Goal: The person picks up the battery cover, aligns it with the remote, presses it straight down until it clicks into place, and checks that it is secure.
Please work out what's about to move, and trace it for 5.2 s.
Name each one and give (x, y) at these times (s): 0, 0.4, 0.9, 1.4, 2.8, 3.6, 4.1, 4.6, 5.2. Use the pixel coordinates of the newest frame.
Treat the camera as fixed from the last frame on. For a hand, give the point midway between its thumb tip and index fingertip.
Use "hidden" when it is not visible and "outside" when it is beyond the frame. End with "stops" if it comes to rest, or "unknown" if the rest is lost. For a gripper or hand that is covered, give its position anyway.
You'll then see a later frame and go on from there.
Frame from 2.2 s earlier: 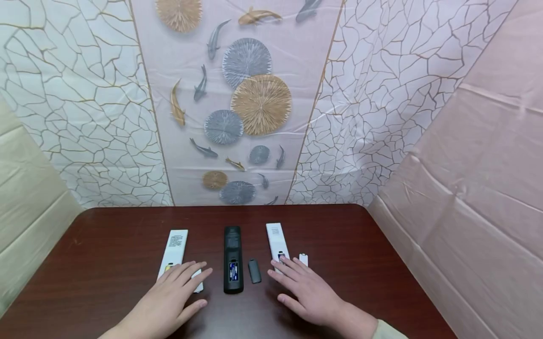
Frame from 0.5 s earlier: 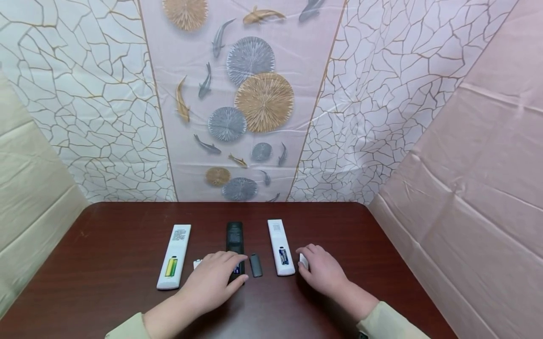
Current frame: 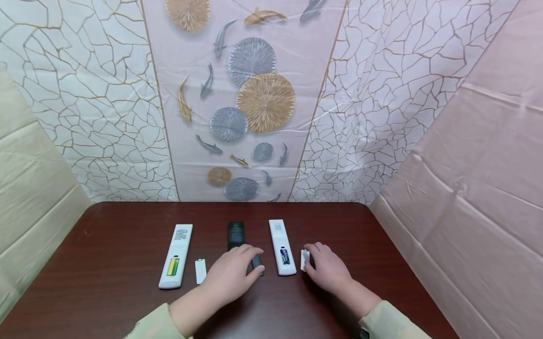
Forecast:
left hand: (269, 258) (277, 253) (288, 248) (294, 242) (291, 239) (290, 236) (281, 232) stops

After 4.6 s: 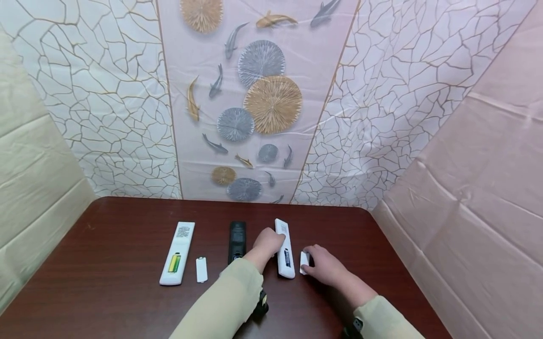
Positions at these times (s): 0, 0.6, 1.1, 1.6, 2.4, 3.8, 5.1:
white battery cover: (305, 262) (301, 262) (301, 255) (297, 253) (289, 256) stops
left hand: (285, 236) (286, 235) (285, 225) (282, 223) (281, 225) (282, 225) (286, 228)
right hand: (308, 258) (305, 252) (305, 244) (301, 242) (294, 244) stops

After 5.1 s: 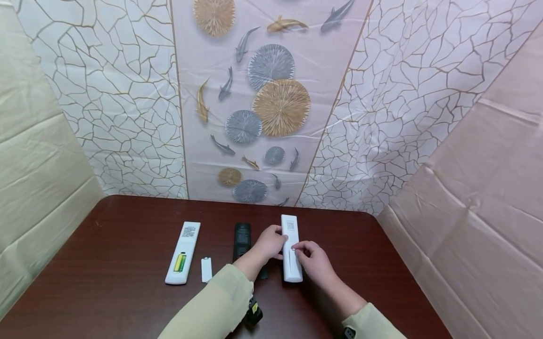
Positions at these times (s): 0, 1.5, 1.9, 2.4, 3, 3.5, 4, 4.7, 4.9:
right hand: (300, 249) (305, 243) (304, 244) (302, 244) (301, 245) (301, 246) (309, 253) (313, 256) (313, 256)

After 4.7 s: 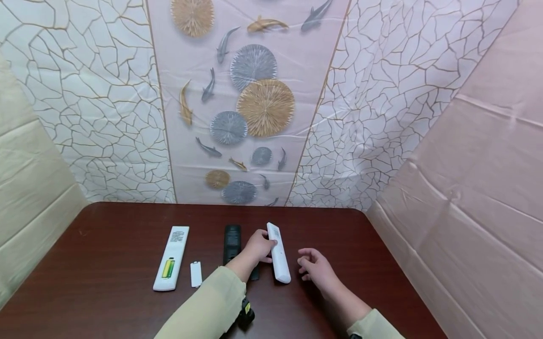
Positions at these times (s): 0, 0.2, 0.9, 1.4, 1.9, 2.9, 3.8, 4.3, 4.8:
black remote control: (232, 247) (232, 247) (232, 247) (232, 247) (232, 247) (232, 247) (231, 259) stops
left hand: (278, 236) (278, 235) (280, 239) (279, 237) (268, 235) (244, 236) (239, 239) stops
right hand: (304, 255) (303, 255) (302, 253) (300, 254) (293, 252) (268, 252) (257, 262) stops

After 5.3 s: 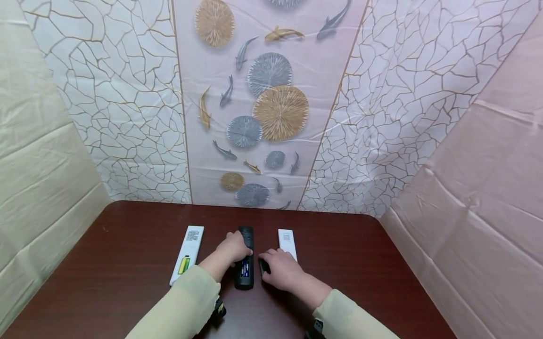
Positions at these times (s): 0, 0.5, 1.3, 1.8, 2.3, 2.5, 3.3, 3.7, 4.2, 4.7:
left hand: (252, 242) (252, 241) (251, 238) (252, 237) (249, 237) (249, 239) (248, 236) (248, 234) (248, 232) (248, 227)
right hand: (267, 264) (267, 264) (267, 263) (268, 264) (268, 263) (267, 262) (268, 257) (268, 256) (270, 254) (272, 253)

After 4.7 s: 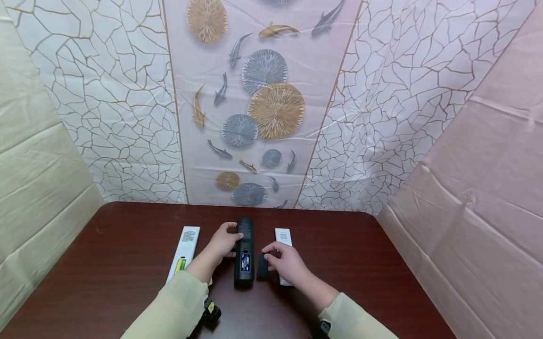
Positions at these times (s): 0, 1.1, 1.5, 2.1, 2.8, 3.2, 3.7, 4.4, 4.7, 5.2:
black battery cover: (262, 266) (256, 261) (251, 262) stops
right hand: (269, 253) (264, 247) (259, 247) (257, 249) (257, 250) (256, 251) (257, 250) (263, 241) stops

